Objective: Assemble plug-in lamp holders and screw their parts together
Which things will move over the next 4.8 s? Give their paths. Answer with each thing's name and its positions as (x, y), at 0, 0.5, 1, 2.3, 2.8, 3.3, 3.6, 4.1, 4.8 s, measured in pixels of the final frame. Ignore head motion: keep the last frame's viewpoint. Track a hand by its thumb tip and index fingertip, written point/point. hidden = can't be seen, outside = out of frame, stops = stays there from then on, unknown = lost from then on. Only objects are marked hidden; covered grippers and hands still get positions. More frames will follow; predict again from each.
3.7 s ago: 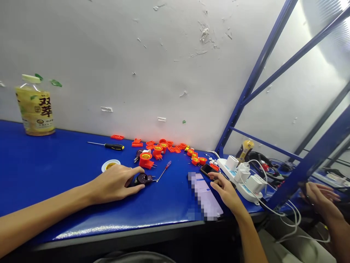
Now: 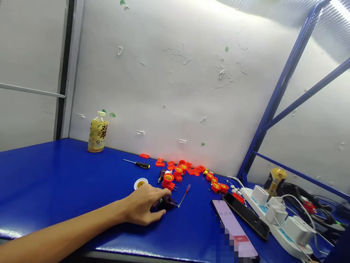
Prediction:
white lamp socket with brass thread: (141, 184) (141, 184) (141, 184) (141, 184) (141, 184) (147, 185) (151, 186) (155, 190) (171, 179)
left hand: (161, 212)/(169, 199) (162, 209)/(170, 200) (164, 204)/(166, 201) (152, 172)/(147, 176) (153, 175)/(147, 180) (143, 193)/(151, 186) (145, 192)/(155, 184) (155, 194)/(156, 186) (175, 181)/(168, 176)

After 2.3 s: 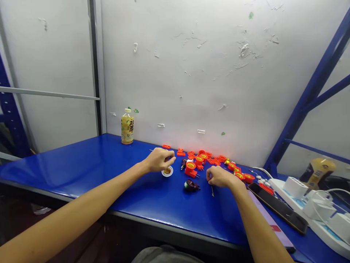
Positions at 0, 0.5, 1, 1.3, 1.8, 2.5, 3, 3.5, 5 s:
black plug-in lamp holder base: (191, 186) (191, 186) (191, 186) (191, 186) (191, 186) (191, 186) (191, 186) (197, 191) (199, 193)
white lamp socket with brass thread: (167, 171) (167, 171) (172, 170) (175, 171) (179, 173) (194, 163) (207, 163) (206, 168) (211, 179)
left hand: (175, 158)/(171, 162) (176, 161)/(171, 166) (169, 177)/(175, 170) (171, 175)/(178, 169) (180, 178)/(180, 171) (197, 166)/(191, 162) (194, 191)/(188, 170) (199, 200)/(198, 188) (201, 204)/(199, 190)
right hand: (212, 183)/(208, 182) (214, 200)/(210, 195) (216, 193)/(213, 195) (213, 189)/(209, 192) (205, 186)/(202, 189) (193, 169)/(190, 161) (207, 169)/(199, 159) (207, 172)/(203, 164) (211, 185)/(209, 176)

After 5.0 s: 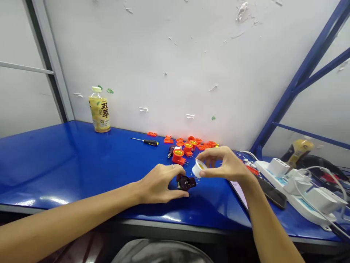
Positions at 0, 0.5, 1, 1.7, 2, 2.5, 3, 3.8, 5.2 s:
white lamp socket with brass thread: (199, 169) (190, 175) (188, 174) (188, 175) (186, 175) (185, 179) (184, 177) (185, 172) (184, 171)
small red-handled screwdriver: (198, 171) (198, 171) (198, 171) (198, 171) (198, 171) (198, 171) (198, 171) (198, 171) (192, 160)
left hand: (188, 195)/(186, 180) (189, 195)/(184, 181) (189, 193)/(183, 181) (189, 193)/(182, 181) (188, 191)/(182, 180) (187, 196)/(182, 181) (187, 195)/(180, 180) (185, 182)/(186, 175) (183, 181)/(184, 177)
right hand: (198, 174)/(197, 164) (190, 183)/(187, 170) (193, 183)/(184, 165) (192, 182)/(183, 167) (189, 182)/(181, 168) (190, 186)/(181, 171) (188, 185)/(180, 166) (194, 149)/(200, 155) (203, 154)/(197, 155)

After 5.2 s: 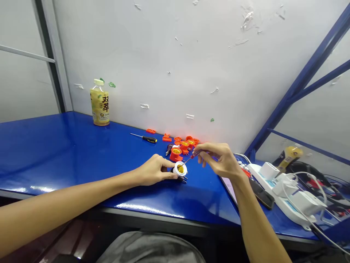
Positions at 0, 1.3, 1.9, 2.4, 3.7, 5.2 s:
right hand: (201, 154)/(194, 154) (196, 150)/(195, 153) (194, 146)/(196, 147) (197, 144)/(201, 153) (196, 141)/(200, 155) (193, 145)/(191, 147)

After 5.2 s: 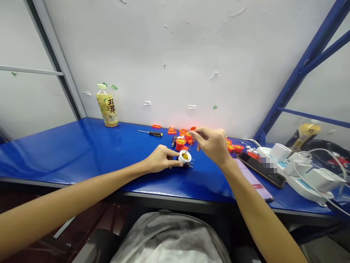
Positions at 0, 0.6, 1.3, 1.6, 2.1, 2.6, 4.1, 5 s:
small red-handled screwdriver: (192, 144) (192, 144) (191, 146) (191, 147) (190, 146) (192, 146) (192, 147) (199, 145)
right hand: (191, 132)/(191, 134) (193, 128)/(203, 142) (195, 135)/(191, 134) (196, 137)/(200, 144) (194, 136)/(187, 130) (195, 137)/(192, 140) (194, 139)/(197, 145) (206, 135)/(209, 142)

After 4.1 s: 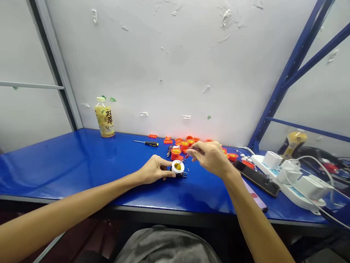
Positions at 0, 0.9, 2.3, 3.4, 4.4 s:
black plug-in lamp holder base: (179, 175) (182, 176) (183, 183) (161, 180) (161, 178)
white lamp socket with brass thread: (178, 167) (180, 167) (180, 175) (168, 170) (169, 169)
small red-handled screwdriver: (186, 158) (192, 156) (187, 168) (179, 161) (179, 161)
left hand: (178, 176)/(179, 172) (178, 174)/(183, 169) (178, 182)/(184, 175) (168, 165)/(170, 173) (168, 165)/(169, 174)
right hand: (188, 150)/(191, 155) (198, 146)/(202, 152) (189, 161)/(193, 164) (188, 157)/(188, 159) (187, 158)/(187, 159)

